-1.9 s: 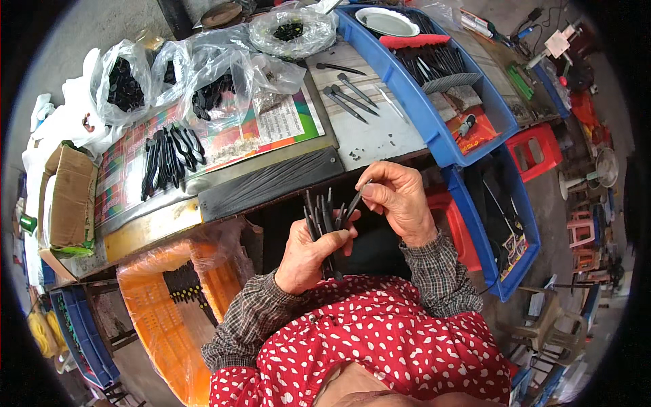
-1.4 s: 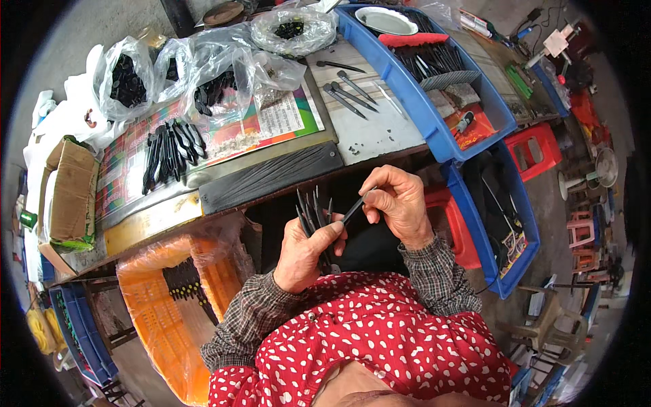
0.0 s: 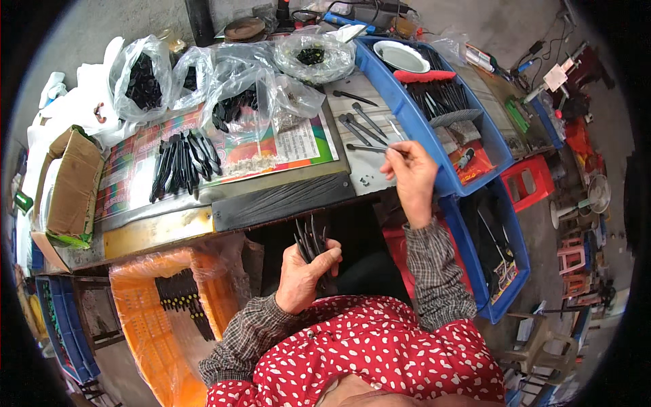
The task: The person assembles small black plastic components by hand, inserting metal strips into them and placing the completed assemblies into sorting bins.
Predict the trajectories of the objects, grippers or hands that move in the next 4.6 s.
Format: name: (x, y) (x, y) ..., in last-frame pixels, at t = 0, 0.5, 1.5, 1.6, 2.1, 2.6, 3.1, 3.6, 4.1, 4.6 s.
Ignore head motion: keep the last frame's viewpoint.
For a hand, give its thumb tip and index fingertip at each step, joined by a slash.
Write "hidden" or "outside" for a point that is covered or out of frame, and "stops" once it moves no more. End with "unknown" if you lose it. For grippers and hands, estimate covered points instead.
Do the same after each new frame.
bunch of black plastic sticks: (311, 244) (306, 240) (324, 273) (320, 272) (314, 266) (317, 256) (309, 241) (289, 236) (307, 240) (316, 258)
black pointed plastic stick: (370, 149) (356, 134) (358, 133) (358, 133) (358, 133) (358, 133) (358, 133) hidden hidden hidden
black pointed plastic stick: hidden hidden (345, 265) (343, 265) (349, 259) (353, 245) (351, 242) (364, 141) (359, 131) (359, 131)
left hand: (336, 252)/(337, 248) (334, 249)/(332, 243) (348, 283)/(345, 278) (343, 281)/(343, 278) (338, 271)/(340, 268) (342, 260)/(344, 256) (333, 245)/(336, 240) (312, 236)/(317, 231) (330, 246)/(335, 245) (338, 264)/(344, 265)
right hand: (390, 151)/(390, 150) (364, 148)/(370, 142) (346, 252)/(345, 252) (348, 253)/(346, 252) (358, 247)/(358, 248) (360, 235)/(361, 226) (365, 243)/(362, 228) (379, 152)/(383, 150) (359, 180)/(364, 169) (340, 248)/(339, 247)

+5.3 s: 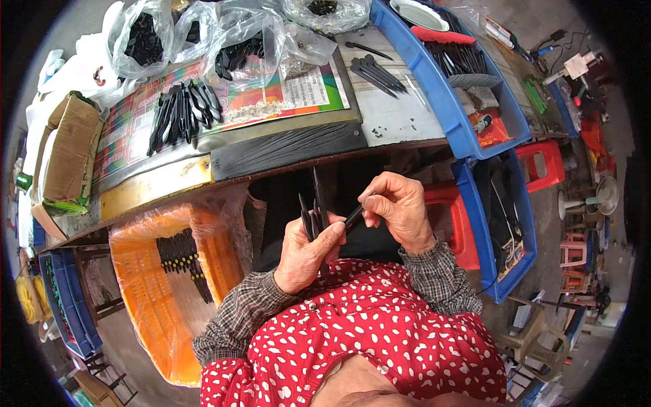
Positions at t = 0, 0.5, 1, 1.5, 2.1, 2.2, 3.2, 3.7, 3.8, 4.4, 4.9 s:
bunch of black plastic sticks: (315, 220) (310, 212) (281, 186) (298, 184) (307, 204) (307, 206) (301, 208) (312, 228) (316, 237) (320, 226) (318, 223)
black pointed plastic stick: (353, 216) (349, 202) (364, 128) (373, 79) (376, 82) (376, 82) (376, 82) hidden hidden hidden hidden
black pointed plastic stick: hidden hidden hidden hidden (343, 186) (345, 189) (348, 205) (381, 95) stops
left hand: (339, 226)/(345, 225) (333, 216)/(339, 217) (305, 188)/(315, 182) (322, 187)/(330, 187) (338, 208)/(346, 205) (337, 210)/(346, 207) (326, 209)/(337, 209) (331, 231)/(337, 235) (335, 241)/(339, 241) (335, 232)/(346, 229) (335, 229)/(344, 232)
right hand: (363, 200)/(364, 199) (357, 196)/(360, 186) (393, 157)/(398, 145) (385, 99)/(391, 90) (353, 172)/(348, 172) (355, 174)/(351, 175) (371, 200)/(369, 188) (389, 106)/(395, 102) (386, 105)/(392, 100) (343, 209)/(340, 203) (347, 210)/(345, 210)

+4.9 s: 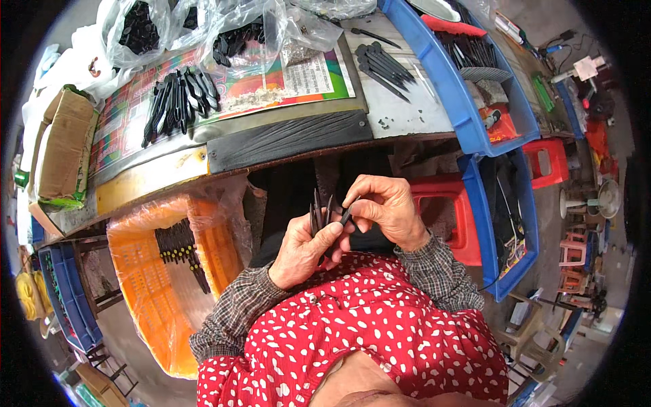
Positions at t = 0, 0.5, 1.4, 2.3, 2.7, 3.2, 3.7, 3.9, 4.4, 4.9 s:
bunch of black plastic sticks: (319, 218) (317, 221) (295, 206) (312, 195) (319, 208) (316, 222) (318, 223) (316, 222) (308, 203) (314, 198)
black pointed plastic stick: (346, 216) (343, 215) (385, 97) (384, 75) (384, 75) (384, 75) (384, 75) (384, 75) hidden hidden
black pointed plastic stick: hidden hidden hidden hidden (334, 206) (344, 217) (341, 215) (341, 212) (391, 89) (380, 71)
left hand: (337, 225)/(346, 228) (338, 225)/(343, 222) (310, 207)/(323, 206) (330, 202)/(342, 200) (338, 217)/(352, 218) (338, 229)/(351, 229) (340, 228)/(348, 222) (338, 226)/(345, 220) (322, 209)/(333, 201) (330, 208)/(341, 205)
right hand: (351, 206)/(348, 205) (348, 200)/(351, 203) (409, 107)/(411, 105) (364, 133)/(369, 123) (340, 195)/(338, 193) (351, 199)/(352, 199) (348, 197)/(351, 197) (349, 203)/(348, 200) (413, 100)/(414, 99) (394, 94)/(398, 87)

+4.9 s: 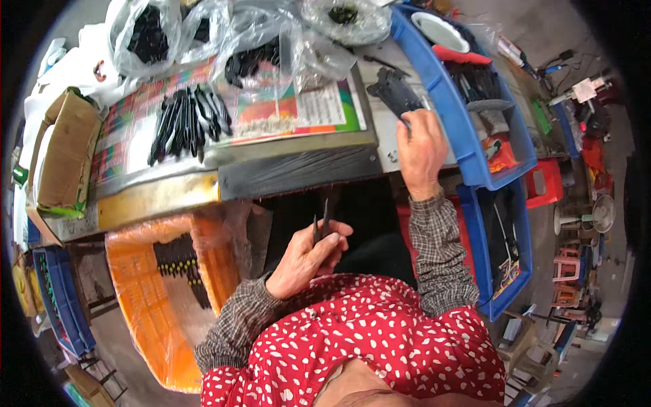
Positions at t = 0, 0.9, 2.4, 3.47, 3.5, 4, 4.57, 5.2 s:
black pointed plastic stick: hidden (353, 248) (343, 233) (395, 105) (396, 107) (393, 117) (393, 117) hidden
black pointed plastic stick: hidden (319, 254) (315, 253) (320, 240) (322, 237) (336, 243) (340, 243) (341, 235)
left hand: (337, 238)/(347, 235) (341, 256)/(355, 257) (332, 240)/(335, 231) (330, 244)/(336, 240) (332, 242)/(338, 238) (345, 250)/(351, 250) (337, 251)/(348, 250) (340, 245)/(335, 229)
right hand: (401, 127)/(406, 121) (357, 233)/(356, 229) (351, 215)/(356, 219) (404, 127)/(409, 125) (405, 128)/(410, 126) (341, 237)/(338, 229) (348, 232)/(352, 233) (349, 231)/(353, 223)

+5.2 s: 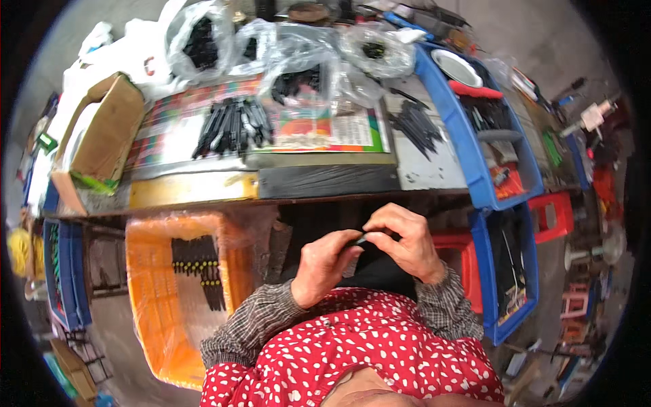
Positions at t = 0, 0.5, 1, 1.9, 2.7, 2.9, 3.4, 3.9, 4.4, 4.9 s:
black pointed plastic stick: (361, 240) (348, 243) (361, 169) (356, 150) (357, 157) (355, 157) (353, 155) (358, 154) (350, 190) (360, 212)
tiny black plastic part: hidden hidden hidden hidden hidden hidden hidden (270, 104) (336, 195) (342, 215)
left hand: (359, 250)/(357, 234) (347, 254)/(342, 234) (247, 172)/(242, 165) (255, 57)/(255, 58) (249, 56)/(247, 58) (247, 57)/(245, 58) (247, 49)/(246, 48) (267, 106)/(270, 105) (329, 198)/(330, 188) (334, 219)/(336, 214)
right hand: (369, 235)/(373, 229) (356, 247)/(349, 244) (363, 180)/(352, 170) (355, 153)/(345, 160) (350, 162)/(346, 165) (349, 163)/(344, 165) (348, 161)/(342, 164) (352, 158)/(342, 157) (341, 199)/(341, 194) (348, 218)/(348, 221)

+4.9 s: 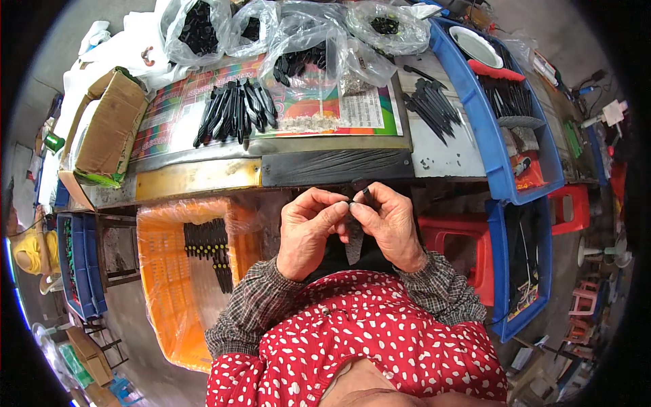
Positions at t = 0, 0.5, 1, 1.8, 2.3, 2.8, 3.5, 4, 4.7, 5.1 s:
black pointed plastic stick: (368, 199) (358, 214) (351, 225) (349, 228) (350, 234) (347, 227) (354, 200) (352, 200) (352, 202) (355, 210)
tiny black plastic part: (349, 202) (338, 203) (340, 202) (339, 202) (340, 206) (334, 198) (346, 169) (342, 170) (344, 173) (346, 180)
glossy black plastic handle: hidden hidden hidden hidden hidden hidden (207, 115) (205, 110) (185, 102) (255, 166)
left hand: (340, 206)/(342, 201) (333, 209)/(335, 201) (335, 208)/(336, 198) (335, 206)/(337, 198) (333, 209)/(339, 203) (312, 199)/(320, 193) (205, 109)/(201, 106) (204, 108)/(200, 110) (188, 102)/(185, 98) (256, 169)/(260, 162)
right hand: (354, 206)/(355, 208) (358, 219)/(349, 222) (347, 225)/(345, 232) (344, 224)/(342, 234) (343, 229)/(344, 240) (341, 223)/(342, 235) (347, 197)/(342, 202) (345, 196)/(340, 200) (345, 198)/(342, 204) (345, 209)/(340, 199)

